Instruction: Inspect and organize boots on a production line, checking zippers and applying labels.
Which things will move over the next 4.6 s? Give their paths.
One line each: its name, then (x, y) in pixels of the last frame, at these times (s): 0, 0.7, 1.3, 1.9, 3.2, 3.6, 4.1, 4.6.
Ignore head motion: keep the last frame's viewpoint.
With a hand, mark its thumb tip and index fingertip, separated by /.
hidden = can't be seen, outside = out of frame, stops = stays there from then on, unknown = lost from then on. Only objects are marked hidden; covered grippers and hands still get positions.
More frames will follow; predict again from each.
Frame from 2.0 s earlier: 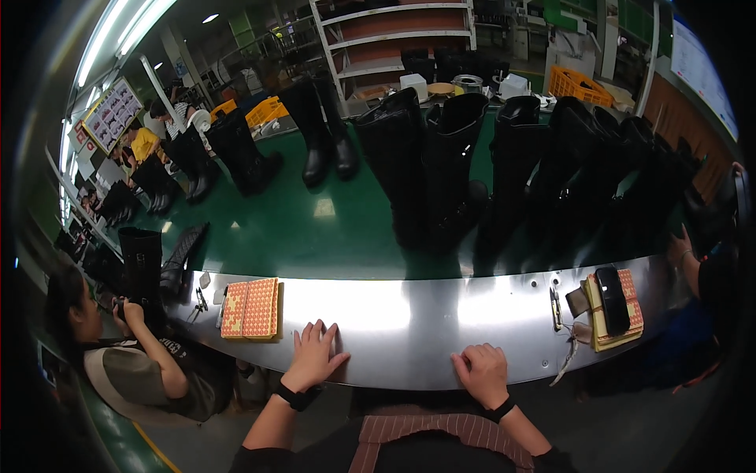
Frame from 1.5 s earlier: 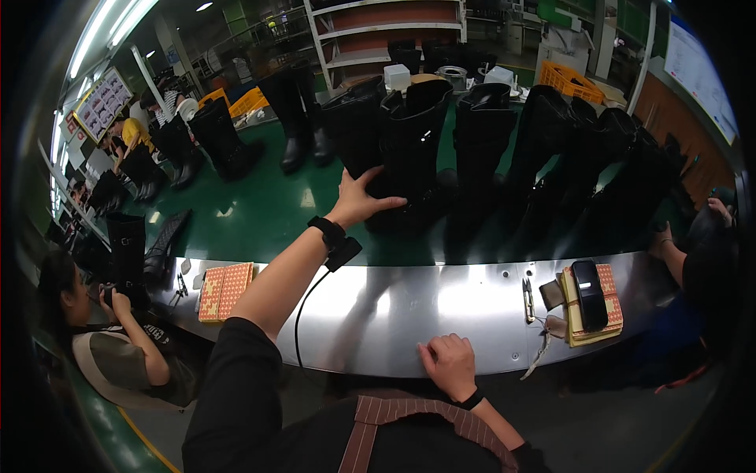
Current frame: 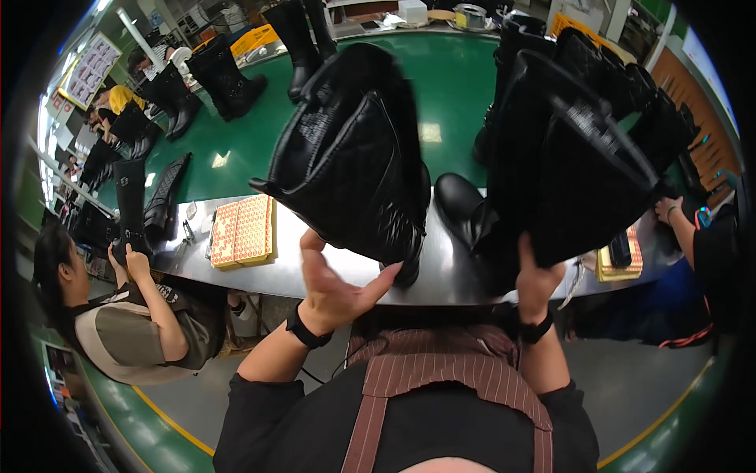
black quilted tall boot: (354, 171) (393, 160) (459, 267) (412, 252) (359, 161) (380, 169) (366, 162) (391, 149)
black quilted tall boot: (549, 177) (587, 189) stops
left hand: (389, 271)/(342, 238) (362, 291)/(374, 258) (355, 414)/(405, 410) (349, 398)/(380, 398) (399, 262)/(392, 239) (404, 265)/(397, 234) (353, 259)/(268, 208) (384, 168)/(374, 149)
right hand: (520, 239)/(532, 226) (509, 287)/(507, 277) (463, 263)/(478, 220) (437, 286)/(455, 197) (418, 242)/(417, 260) (432, 214)/(422, 242) (414, 201)/(405, 227) (448, 250)/(445, 243)

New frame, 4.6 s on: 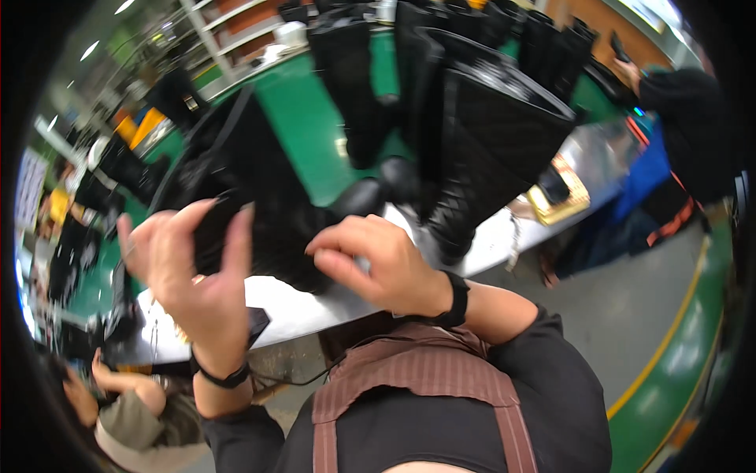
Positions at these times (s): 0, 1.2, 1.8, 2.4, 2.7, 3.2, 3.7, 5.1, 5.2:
black quilted tall boot: (254, 189) (247, 204) (251, 203) (257, 197) (270, 196) (268, 198) (269, 175) (263, 195) (260, 195)
metal thread snips: hidden (432, 256) (361, 257) (484, 248) (391, 252) hidden hidden hidden hidden
left hand: (242, 213)/(218, 203) (279, 270)/(271, 276) (305, 289)/(296, 279) (296, 271)/(295, 267) (316, 284)/(314, 276) (311, 277)/(306, 266) (246, 203)/(224, 210) (319, 252)/(305, 234) (319, 252)/(306, 233)
right hand: (334, 261)/(333, 255) (460, 269)/(458, 255) (352, 280)/(371, 252) (471, 267)/(481, 247) (381, 279)/(397, 250) (511, 271)/(524, 244) (511, 162)/(518, 146) (269, 180)/(279, 210) (264, 164)/(272, 201)

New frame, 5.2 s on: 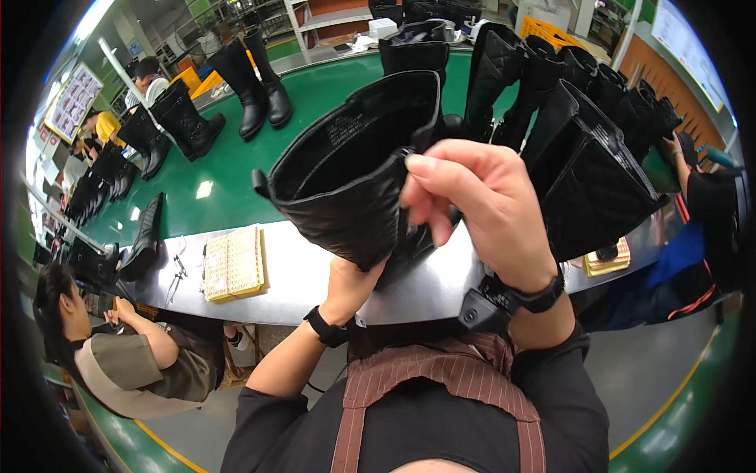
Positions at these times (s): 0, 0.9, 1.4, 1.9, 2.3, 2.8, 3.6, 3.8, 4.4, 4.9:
black quilted tall boot: (354, 183) (248, 222) stops
black quilted tall boot: (585, 183) (566, 199) (538, 186) (485, 189) (471, 195) (483, 195) (492, 201) (472, 237) (458, 221) (477, 198)
left hand: (387, 253)/(379, 232) (261, 305)/(247, 282) (292, 378)/(285, 369) (426, 279)/(400, 252) (432, 249)/(412, 217) (422, 260)/(389, 230) (435, 288)/(434, 310) (425, 287)/(426, 310) (360, 270)/(334, 350) (305, 301)/(280, 281)
right hand: (416, 161)/(406, 199) (503, 263)/(512, 252) (502, 252)/(509, 237) (485, 282)/(531, 226) (515, 214)/(546, 156) (635, 350)/(673, 218) (457, 303)/(458, 274) (454, 298)/(455, 272) (444, 296)/(451, 272) (442, 306)/(442, 271)

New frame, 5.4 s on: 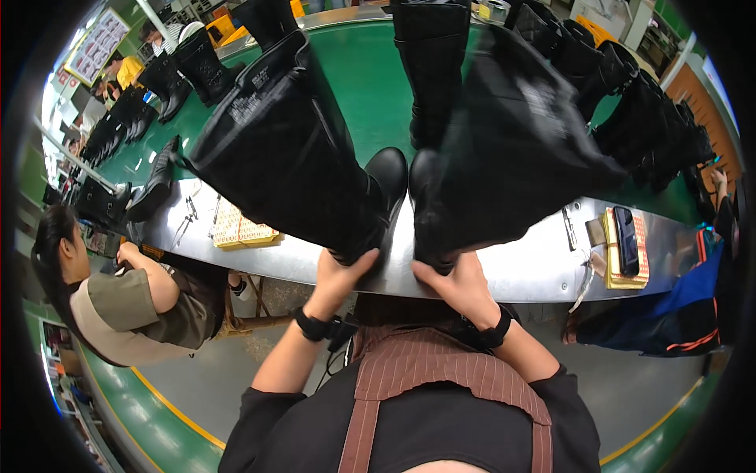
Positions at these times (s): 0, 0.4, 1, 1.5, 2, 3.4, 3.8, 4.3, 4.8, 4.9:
black quilted tall boot: (301, 166) (336, 102) (504, 122) (508, 96) (496, 155) (328, 20) (363, 19) (350, 28) stops
black quilted tall boot: (502, 160) (412, 205) (473, 228) (433, 140) (422, 164) (304, 55) (331, 18) (325, 31) stops
left hand: (374, 253)/(365, 229) (359, 244)/(358, 208) (389, 243)/(384, 188) (447, 281)/(418, 239) (413, 241)/(381, 217) (316, 31)/(302, 38) (366, 56)/(329, 42) (268, 64)/(257, 65) (267, 85)/(242, 82) (262, 89)/(243, 88)
right hand: (414, 270)/(433, 233) (449, 268)/(476, 225) (472, 277)/(465, 259) (463, 242)/(470, 212) (464, 267)/(500, 212) (492, 269)/(496, 271) (494, 288)/(500, 283) (505, 294)/(511, 292) stops

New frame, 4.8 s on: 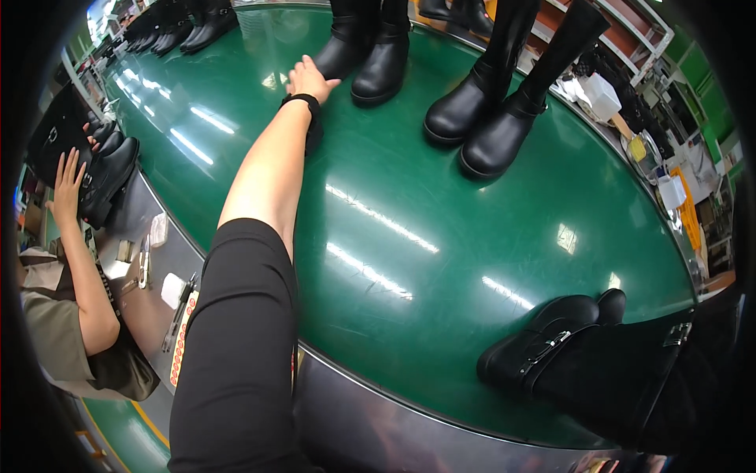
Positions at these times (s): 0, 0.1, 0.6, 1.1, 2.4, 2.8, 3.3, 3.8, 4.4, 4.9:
smooth black tall boot with ankle strap: (348, 30) (345, 35) (323, 29) (306, 48) hidden hidden hidden hidden hidden hidden
brown rubber cleaning block: hidden hidden hidden hidden (584, 464) outside hidden hidden outside hidden
left hand: (338, 83)/(303, 56) (328, 85)/(302, 67) (323, 103)/(298, 97) (322, 169)/(272, 115) outside outside outside outside outside outside
right hand: outside outside outside outside (578, 469)/(587, 463) outside unknown

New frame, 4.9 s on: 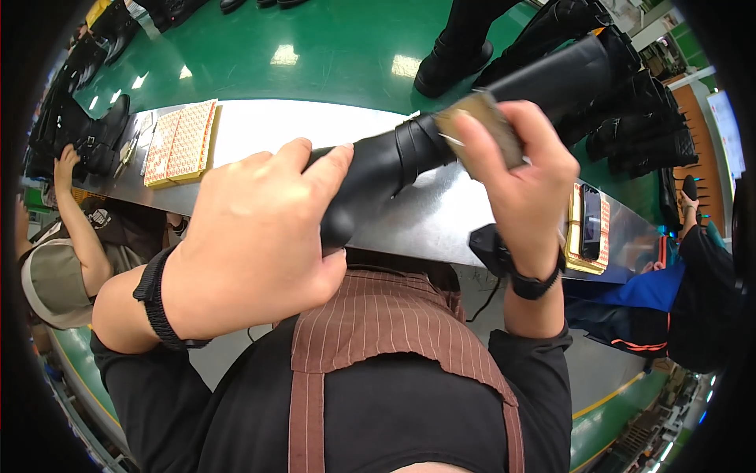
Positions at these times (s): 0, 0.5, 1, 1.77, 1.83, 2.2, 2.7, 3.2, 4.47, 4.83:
smooth black tall boot with ankle strap: (443, 136) (437, 136) (439, 136) (441, 135) (438, 141) (435, 135) (430, 120) (363, 93) (172, 1) (181, 3)
brown rubber cleaning block: (478, 132) (487, 118) (490, 123) (504, 155) (491, 133) (505, 179) (521, 236) (544, 206) hidden hidden
left hand: (313, 253)/(340, 157) (307, 255)/(334, 165) (305, 253)/(334, 165) (300, 258)/(332, 171) (301, 260)/(332, 172) (294, 251)/(319, 164) (290, 249)/(305, 158) (273, 244)/(257, 166) (203, 31)/(173, 36) (214, 36)/(184, 35)
right hand: (456, 125)/(485, 124) (473, 101)/(491, 109) (473, 108)/(485, 111) (485, 144)/(499, 147) (475, 125)/(487, 132) (487, 178)/(513, 173) (510, 239)/(528, 230) (547, 204)/(557, 196) (372, 175)/(377, 173) (371, 181)/(376, 178)

